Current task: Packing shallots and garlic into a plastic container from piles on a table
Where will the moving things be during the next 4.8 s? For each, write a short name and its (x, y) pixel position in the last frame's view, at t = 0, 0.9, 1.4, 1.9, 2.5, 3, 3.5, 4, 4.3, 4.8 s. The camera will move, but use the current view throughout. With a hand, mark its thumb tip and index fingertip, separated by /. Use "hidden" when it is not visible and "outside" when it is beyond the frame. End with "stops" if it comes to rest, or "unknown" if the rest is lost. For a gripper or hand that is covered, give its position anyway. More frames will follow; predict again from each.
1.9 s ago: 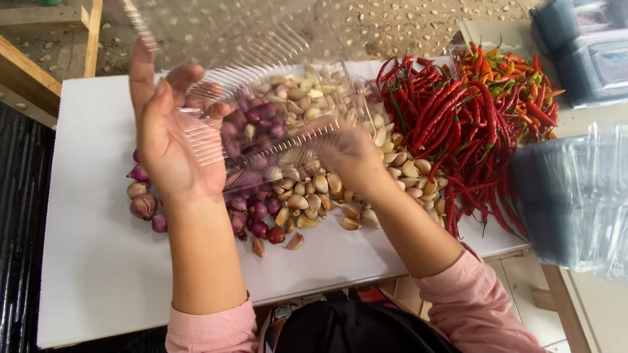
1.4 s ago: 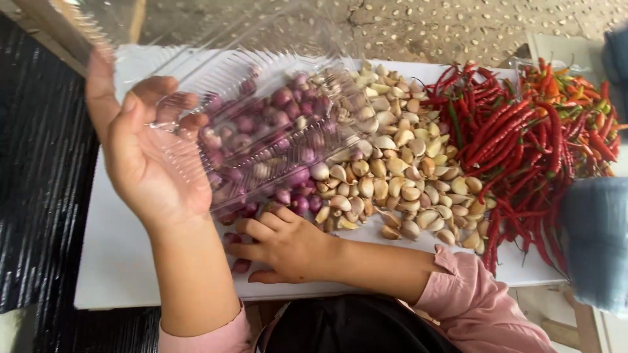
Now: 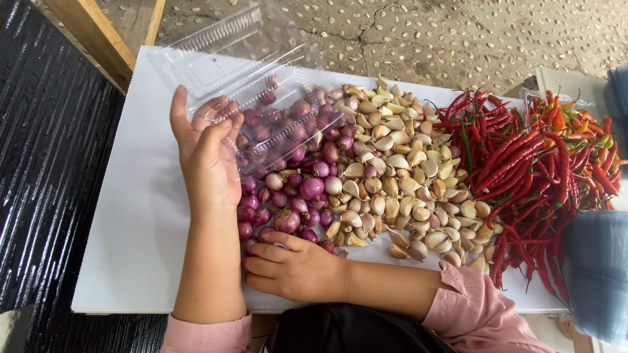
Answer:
clear plastic clamshell container: (245, 90) (280, 88) (275, 83) (264, 85) (311, 100) (289, 100) (281, 83) (305, 95) (328, 109) (308, 106)
small pinkish shallot: hidden (290, 158) (283, 147) (262, 145) (282, 147) (298, 149) (273, 155) (282, 160) (287, 162) (296, 167)
large bright purple shallot: (311, 188) (311, 188) (311, 188) (310, 189) (295, 143) (276, 132) (258, 133) (283, 144) (303, 152) (285, 145)
purple shallot: hidden hidden hidden hidden hidden hidden (323, 167) (357, 210) (339, 157) (315, 158)
left hand: (224, 123)/(184, 89) (274, 130)/(245, 96) (267, 128)/(258, 91) (241, 123)/(231, 92) (269, 127)/(285, 112) (270, 125)/(270, 109) (251, 126)/(253, 107) (280, 132)/(283, 116) (302, 137)/(308, 123) (285, 130)/(288, 114)
right hand: (258, 275)/(252, 278) (299, 155)/(292, 143) (313, 157)/(305, 149) (304, 202)/(309, 178) (296, 153)/(305, 126) (343, 147)/(332, 142) (321, 181)/(327, 163) (360, 231)/(344, 207) (343, 168)/(327, 146) (374, 156)/(347, 150)

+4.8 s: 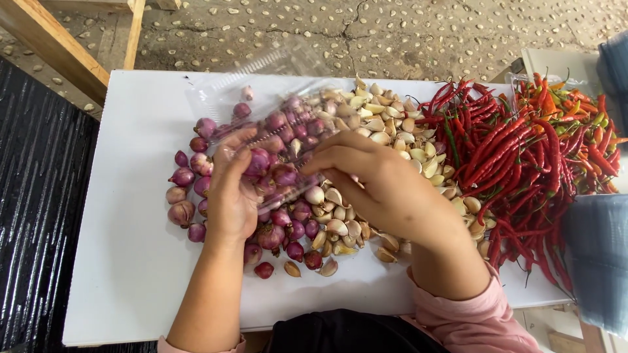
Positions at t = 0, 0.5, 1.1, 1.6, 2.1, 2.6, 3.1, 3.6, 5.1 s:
clear plastic clamshell container: (272, 123) (224, 106) (273, 119) (301, 151) (303, 151) (227, 103) (247, 107) (246, 107) (288, 120)
small pinkish shallot: (266, 185) (235, 173) (266, 186) (282, 200) (280, 198) (239, 174) (252, 176) (251, 176) (275, 190)
large bright purple shallot: (256, 162) (217, 154) (258, 162) (281, 177) (280, 173) (221, 154) (236, 155) (238, 156) (271, 166)
purple shallot: (285, 175) (248, 155) (285, 175) (302, 195) (301, 192) (253, 156) (267, 161) (266, 162) (295, 183)
round purple shallot: hidden (326, 150) (337, 194) (308, 174) (305, 171) (241, 135) (258, 140) (258, 140) (295, 160)
large brownish shallot: hidden hidden hidden hidden hidden hidden hidden (325, 155) (366, 167)
left hand: (248, 150)/(253, 131) (200, 148)/(201, 133) (253, 152)/(255, 134) (277, 163)/(287, 146) (278, 166)/(284, 148) (209, 145)/(206, 130) (224, 149)/(224, 131) (229, 151)/(224, 130) (268, 164)/(272, 136)
right hand: (335, 172)/(305, 170) (335, 162)/(324, 138) (346, 208)/(325, 177) (319, 181)/(298, 165) (318, 177)/(299, 160) (341, 153)/(336, 135) (309, 174)/(329, 155) (333, 168)/(339, 146) (373, 182)/(361, 152)

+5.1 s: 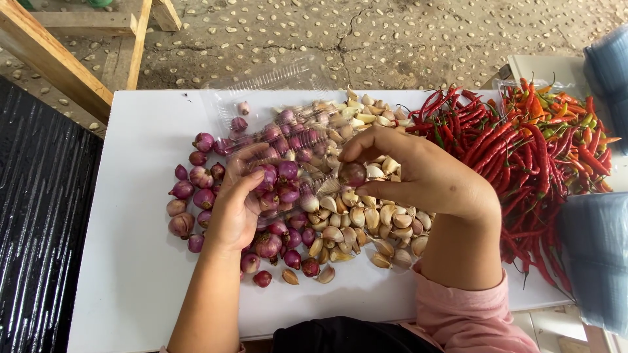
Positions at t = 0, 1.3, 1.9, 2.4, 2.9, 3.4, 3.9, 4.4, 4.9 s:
clear plastic clamshell container: (280, 132) (292, 154) (291, 153) (230, 126) (257, 136) (254, 134) (291, 152) (293, 151) (302, 170)
small pinkish shallot: (269, 199) (277, 209) (275, 209) (233, 190) (248, 196) (252, 194) (276, 207) (278, 212) (290, 220)
large bright purple shallot: (265, 176) (273, 184) (271, 185) (218, 168) (236, 173) (239, 173) (271, 182) (274, 187) (288, 196)
purple shallot: (289, 192) (297, 201) (294, 201) (249, 173) (264, 182) (268, 181) (295, 199) (297, 206) (311, 214)
round purple shallot: (287, 170) (296, 176) (294, 178) (238, 151) (256, 158) (259, 157) (296, 174) (298, 183) (310, 191)
large brownish shallot: (352, 174) (320, 170) (316, 169) (247, 128) (269, 136) (272, 134) (312, 155) (315, 161) (319, 175)
small dark purple shallot: hidden hidden hidden hidden hidden (326, 203) (315, 183) (318, 183) hidden
left hand: (261, 174)/(266, 148) (268, 178)/(275, 155) (265, 180)/(277, 154) (209, 166)/(224, 154) (228, 165)/(239, 164) (231, 166)/(237, 154) (265, 178)/(275, 155) (268, 182)/(274, 152) (280, 191)/(288, 159)
right hand: (359, 188)/(346, 160) (324, 185)/(310, 162) (324, 178)/(303, 158) (360, 146)/(347, 143) (306, 163)/(308, 150) (335, 211)/(328, 193) (331, 186)/(310, 175) (344, 167)/(318, 159) (316, 203)/(302, 180)

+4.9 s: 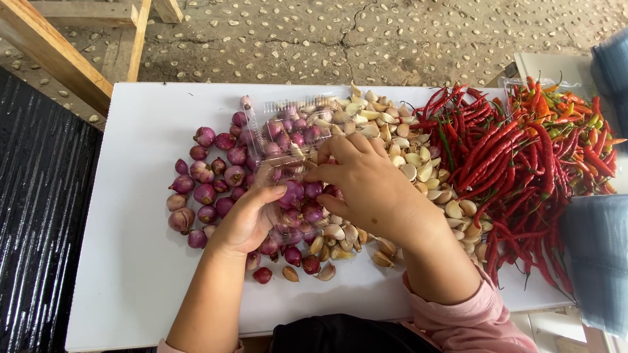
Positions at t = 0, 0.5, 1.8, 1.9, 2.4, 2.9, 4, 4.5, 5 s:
clear plastic clamshell container: (304, 167) (298, 165) (227, 121) (223, 116) (242, 128) (253, 123) (278, 135) (241, 122) (240, 123)
small pinkish shallot: (291, 218) (286, 212) (241, 183) (238, 181) (245, 184) (258, 186) (264, 197) (245, 186) (246, 188)
large bright purple shallot: (289, 193) (281, 185) (218, 163) (215, 162) (225, 166) (241, 166) (249, 172) (223, 164) (226, 167)
purple shallot: (312, 212) (307, 206) (255, 167) (251, 165) (260, 169) (276, 174) (282, 184) (259, 172) (261, 174)
round purple shallot: (312, 188) (300, 171) (227, 137) (223, 135) (234, 140) (253, 143) (267, 153) (236, 140) (236, 142)
large brownish shallot: (321, 172) (324, 184) (274, 134) (270, 132) (280, 140) (299, 147) (311, 162) (282, 143) (284, 146)
small dark purple shallot: hidden hidden (251, 144) (247, 142) (257, 148) (275, 153) (286, 163) (258, 149) (259, 151)
reddish purple shallot: hidden hidden hidden hidden hidden (314, 222) (293, 140) (265, 124) (265, 127)
left hand: (282, 188)/(290, 156) (276, 185)/(281, 149) (213, 165)/(222, 141) (211, 164)/(217, 143) (221, 163)/(223, 145) (240, 166)/(243, 149) (249, 168)/(262, 139) (215, 174)/(226, 149) (217, 167)/(227, 149)
right hand: (318, 201)/(304, 178) (326, 170)/(307, 156) (329, 198)/(315, 201) (317, 220)/(306, 207) (302, 227)/(301, 210) (322, 232)/(308, 215) (357, 123)/(351, 118) (306, 174)/(311, 164) (278, 190)/(282, 156)

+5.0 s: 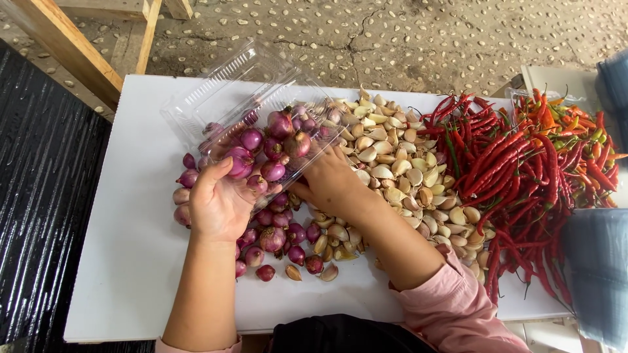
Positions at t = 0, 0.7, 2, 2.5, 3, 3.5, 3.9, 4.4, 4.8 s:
clear plastic clamshell container: (255, 120) (252, 119) (292, 140) (246, 118) (256, 122) (266, 125) (301, 146) (293, 145) (249, 121)
small pinkish shallot: (257, 184) (255, 183) (282, 197) (255, 180) (263, 183) (266, 187) (282, 205) (277, 198) (248, 184)
large bright purple shallot: (238, 162) (237, 162) (272, 173) (235, 160) (244, 162) (250, 165) (275, 180) (267, 174) (230, 163)
purple shallot: (273, 171) (270, 169) (301, 190) (269, 165) (278, 169) (283, 176) (301, 199) (297, 190) (264, 170)
round purple shallot: (250, 138) (247, 138) (291, 156) (245, 136) (256, 138) (263, 143) (295, 163) (285, 155) (242, 138)
large brownish shallot: (297, 144) (295, 142) (329, 172) (291, 139) (300, 145) (307, 153) (333, 186) (326, 175) (288, 144)
small dark purple shallot: (272, 148) (269, 147) (306, 167) (267, 143) (277, 147) (284, 154) (311, 178) (303, 169) (263, 147)
reddish purple shallot: (280, 125) (277, 123) (319, 148) (273, 120) (284, 125) (291, 131) (325, 160) (316, 150) (271, 123)
small red-purple shallot: hidden hidden (343, 155) (298, 116) (308, 125) (317, 133) (347, 170) (340, 157) (298, 124)
small purple shallot: hidden hidden hidden hidden hidden (358, 195) (354, 144) (345, 134) (294, 98)
left hand: (230, 161)/(241, 145) (228, 156)/(238, 138) (267, 168)/(279, 139) (230, 157)/(241, 136) (236, 161)/(244, 144) (241, 159)/(248, 140) (271, 174)/(290, 148) (262, 169)/(279, 143) (221, 156)/(230, 132)
right hand: (286, 188)/(292, 155) (283, 232)/(282, 212) (367, 157)/(342, 145) (336, 177)/(327, 174) (308, 186)/(319, 176) (357, 199)/(356, 190) (358, 151)/(353, 136) (367, 136)/(356, 125) (361, 147)/(355, 137)

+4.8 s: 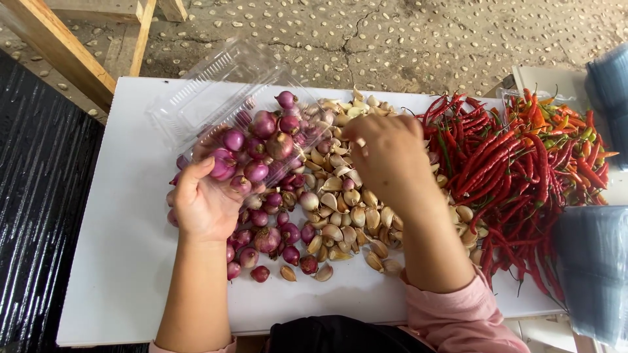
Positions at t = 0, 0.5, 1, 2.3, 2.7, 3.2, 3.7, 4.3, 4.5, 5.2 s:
clear plastic clamshell container: (240, 123) (243, 123) (240, 121) (280, 137) (275, 138) (276, 131) (234, 101) (124, 75) (129, 65) (145, 119)
small pinkish shallot: (240, 185) (245, 186) (246, 185) (266, 196) (261, 201) (256, 196) (213, 174) (71, 130) (55, 105) hidden
large bright purple shallot: (222, 164) (227, 164) (228, 165) (253, 172) (249, 176) (245, 171) (206, 147) (70, 98) (70, 80) (122, 127)
purple shallot: (256, 171) (261, 173) (262, 173) (284, 187) (280, 192) (275, 188) (235, 166) (105, 131) (82, 112) hidden
round purple shallot: (234, 139) (238, 141) (239, 141) (272, 154) (268, 157) (264, 152) (228, 131) (109, 91) (106, 83) (136, 116)
large brownish shallot: (280, 145) (285, 148) (285, 148) (310, 171) (308, 174) (304, 173) (265, 154) (150, 129) (121, 123) hidden
small dark purple shallot: (255, 148) (260, 150) (261, 151) (288, 164) (285, 169) (281, 165) (242, 145) (125, 113) (110, 104) hidden
reddish purple shallot: (263, 124) (268, 126) (268, 127) (301, 146) (297, 148) (295, 148) (259, 131) (154, 103) (141, 102) hidden
small red-purple shallot: (289, 125) (294, 127) (294, 127) (322, 152) (321, 155) (316, 156) (279, 138) (177, 121) (151, 123) hidden
small purple shallot: (286, 99) (291, 102) (291, 102) (334, 139) (333, 143) (330, 144) (294, 130) (199, 118) (176, 127) hidden
small reddish shallot: hidden hidden (343, 192) (339, 155) (339, 159) (335, 160) (299, 147) (197, 135) (166, 141) hidden
left hand: (212, 157)/(222, 134) (218, 161)/(223, 141) (218, 158)/(228, 138) (244, 166)/(260, 138) (237, 169)/(258, 141) (230, 166)/(249, 134) (184, 152)/(188, 122) outside/(75, 129) (120, 167)/(99, 139) (123, 165)/(98, 131)
right hand: (352, 148)/(347, 138) (297, 183)/(307, 169) (346, 197)/(349, 180) (362, 151)/(352, 146) (369, 112)/(374, 83) (335, 103)/(305, 99) (301, 93)/(277, 89) (202, 89)/(181, 67) (194, 99)/(186, 74) (196, 113)/(202, 93)

